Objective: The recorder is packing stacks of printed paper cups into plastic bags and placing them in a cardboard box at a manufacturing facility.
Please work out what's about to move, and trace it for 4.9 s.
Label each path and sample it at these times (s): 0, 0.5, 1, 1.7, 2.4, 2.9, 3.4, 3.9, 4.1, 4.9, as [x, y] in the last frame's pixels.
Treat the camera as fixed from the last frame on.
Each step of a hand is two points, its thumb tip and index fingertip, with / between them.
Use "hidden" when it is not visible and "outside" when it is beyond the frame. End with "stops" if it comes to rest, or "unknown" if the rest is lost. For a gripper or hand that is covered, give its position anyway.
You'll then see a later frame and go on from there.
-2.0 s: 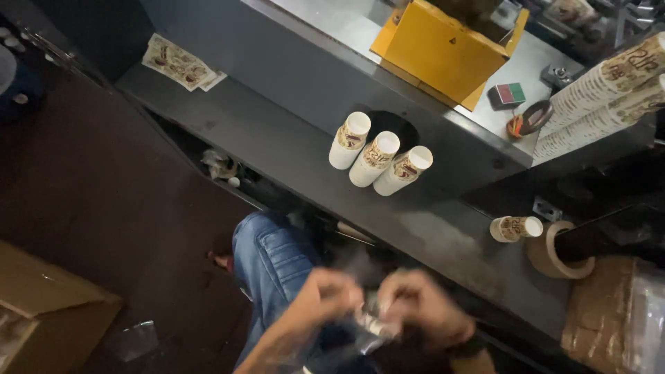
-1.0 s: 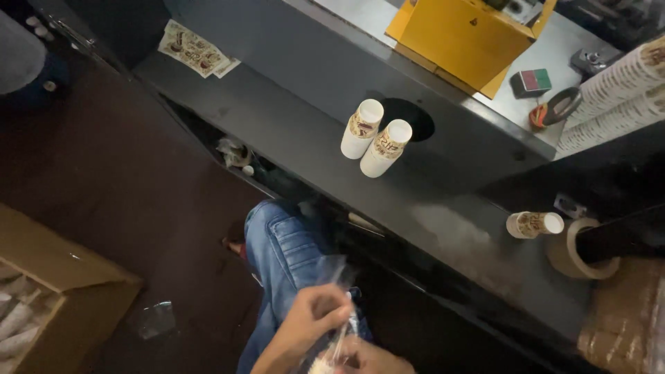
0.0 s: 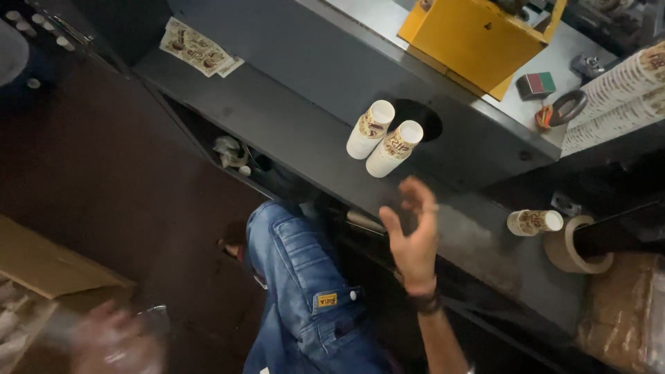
printed paper cup stack: [394, 149] [401, 162] [424, 183] [444, 209] [445, 226] [490, 226] [432, 209] stops
printed paper cup stack: [370, 130] [375, 141] [405, 169] stops
clear plastic bag: hidden [354, 145] [348, 216] [349, 283] [353, 288] [361, 302] [375, 295] [324, 350] [331, 331] [402, 308]
right hand: [380, 211]/[405, 183] [378, 179]/[415, 155] [402, 200]/[443, 168] [433, 217]/[448, 196] [420, 236]/[452, 224] [455, 226]/[487, 204] [415, 252]/[448, 220] [356, 307]/[341, 310] [367, 299]/[354, 305] [450, 272]/[447, 271]

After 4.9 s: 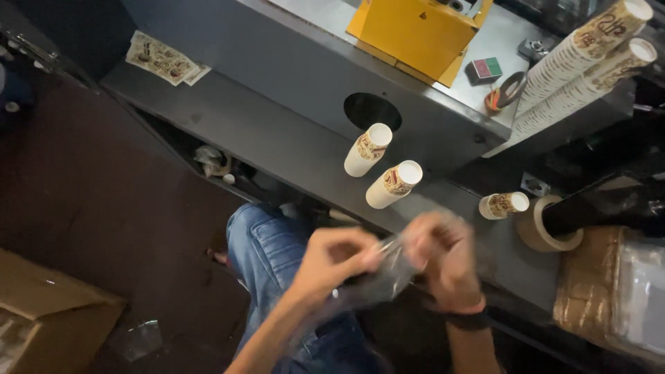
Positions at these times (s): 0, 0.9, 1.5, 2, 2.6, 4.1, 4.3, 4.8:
printed paper cup stack: [394, 184] [311, 342] [183, 336] hidden hidden hidden hidden hidden
clear plastic bag: [374, 278] [312, 332] [178, 335] hidden hidden hidden hidden hidden
tall paper cup stack: [577, 96] [577, 96] [577, 96] [577, 96] [627, 90] [475, 153] [436, 171] [451, 165]
left hand: [371, 256]/[372, 258] [298, 330]/[300, 324] [254, 364]/[263, 355] unknown
right hand: [416, 238]/[414, 239] [326, 303]/[317, 314] [351, 293]/[353, 274] [480, 195]/[519, 177] [588, 90]/outside [438, 172]/[478, 139] [423, 183]/[451, 149] [420, 178]/[457, 148]

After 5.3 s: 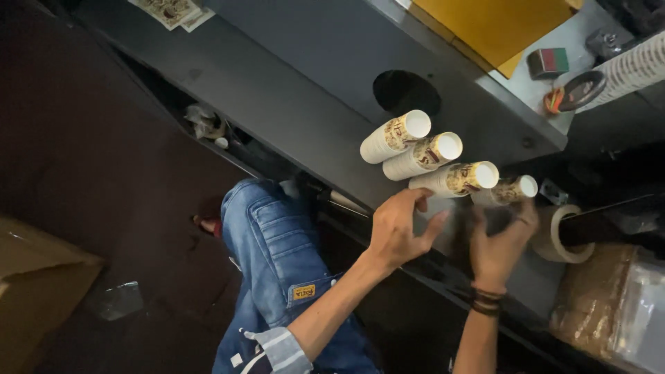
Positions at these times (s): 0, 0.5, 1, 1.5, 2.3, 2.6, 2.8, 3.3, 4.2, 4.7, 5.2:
tall paper cup stack: [509, 190] [524, 197] [524, 197] [524, 197] [524, 197] [524, 197] [524, 197] [524, 197] hidden hidden hidden
tall paper cup stack: [629, 73] [629, 73] [629, 73] [629, 73] [629, 73] [629, 73] [629, 73] [629, 73] outside [618, 222] [593, 201]
printed paper cup stack: [454, 181] [446, 210] [490, 228] [440, 216] [437, 215] [437, 216] [470, 217] [458, 189] [454, 184] stops
left hand: [445, 213]/[427, 191] [427, 228]/[420, 194] [432, 235]/[424, 196] [430, 233]/[420, 197] [427, 231]/[417, 197] [429, 231]/[418, 197] [426, 230]/[419, 197] [419, 225]/[418, 199] [421, 225]/[424, 213] [465, 244]/[460, 209] [480, 232]/[464, 201]
right hand: [474, 208]/[513, 196] [435, 219]/[451, 201] [480, 239]/[507, 208] [480, 241]/[505, 222] [440, 235]/[464, 217] [455, 240]/[491, 219] [461, 225]/[492, 204] [451, 206]/[484, 193] [664, 82]/outside [521, 229]/[557, 195] [491, 224]/[533, 186]

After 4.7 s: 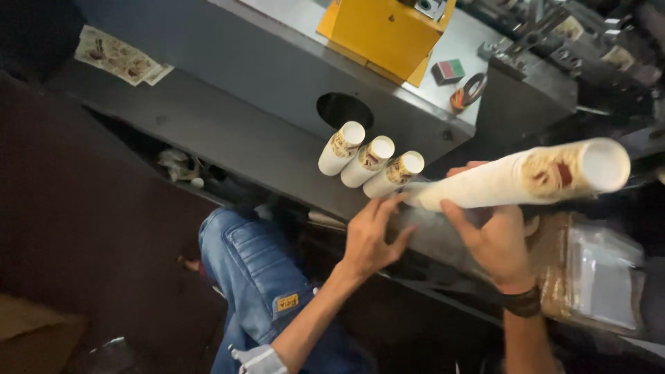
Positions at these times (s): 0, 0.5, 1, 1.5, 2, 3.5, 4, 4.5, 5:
tall paper cup stack: [514, 180] [488, 163] [482, 176] [504, 211] [500, 202] [473, 211] [528, 216] [478, 207] [484, 205]
printed paper cup stack: hidden hidden hidden hidden hidden hidden [439, 209] [450, 219] [436, 229]
left hand: [411, 224]/[399, 195] [423, 212]/[401, 187] [416, 209]/[397, 191] [410, 220]/[397, 203] [427, 245]/[419, 216] [441, 235]/[424, 206] [438, 228]/[414, 207] [440, 242]/[422, 213] [420, 249]/[410, 216]
right hand: [447, 201]/[468, 168] [423, 202]/[451, 164] [433, 193]/[472, 164] [474, 218]/[508, 196] [449, 223]/[484, 198] [442, 224]/[472, 195] [484, 218]/[541, 194] [454, 227]/[480, 211] [426, 237]/[443, 218]

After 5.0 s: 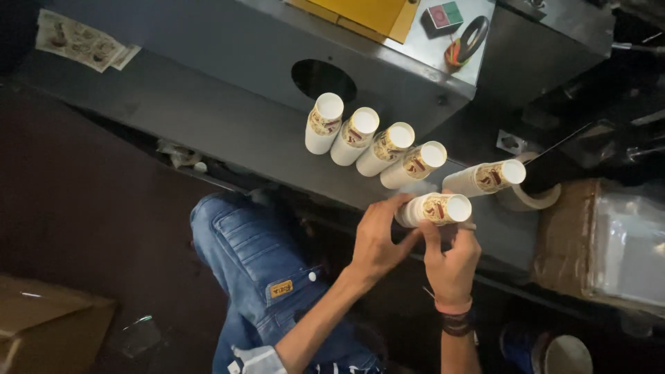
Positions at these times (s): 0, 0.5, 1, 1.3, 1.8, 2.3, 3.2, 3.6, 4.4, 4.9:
printed paper cup stack: [433, 211] [419, 210] [417, 207] [422, 212] [410, 189] [355, 152] [337, 168] stops
tall paper cup stack: hidden hidden hidden hidden outside hidden [274, 285] [503, 247] [494, 187] [555, 182]
left hand: [420, 231]/[406, 196] [416, 230]/[399, 195] [412, 227]/[396, 194] [417, 232]/[400, 197] [401, 213]/[380, 184] [353, 182]/[329, 162] [264, 248]/[269, 199] [397, 277]/[385, 234] [443, 213]/[421, 190] [440, 214]/[399, 192]
right hand: [424, 219]/[444, 196] [465, 231]/[499, 205] [419, 231]/[459, 207] [444, 228]/[474, 207] [429, 222]/[455, 196] unknown

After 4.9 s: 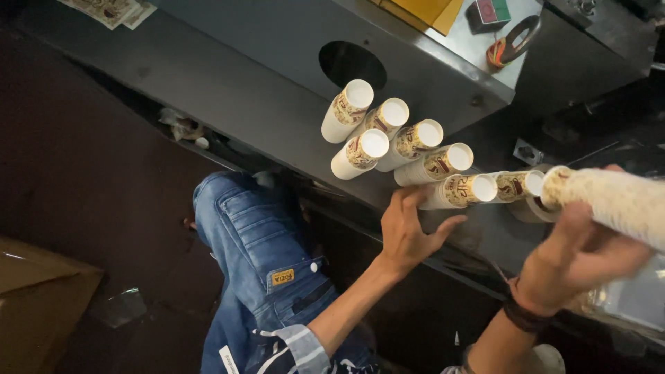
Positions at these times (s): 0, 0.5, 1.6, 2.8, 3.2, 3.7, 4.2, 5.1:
tall paper cup stack: [608, 199] [550, 208] [556, 207] [485, 210] [610, 236] [502, 235] [515, 217] hidden
printed paper cup stack: [457, 191] [407, 179] [383, 161] stops
printed paper cup stack: hidden hidden [456, 195] [477, 191] stops
left hand: [460, 219]/[423, 190] [400, 199]/[379, 178] [463, 212]/[442, 188] [369, 243]/[375, 249] [349, 223]/[361, 240] [354, 217]/[364, 236] [353, 217]/[363, 237] [344, 210]/[356, 229]
right hand: [566, 207]/[636, 197] [458, 208]/[475, 208] [475, 202]/[523, 178] [469, 214]/[490, 210] [563, 235]/[608, 216] [466, 235]/[504, 229] [489, 223]/[527, 208] [463, 217]/[473, 207]

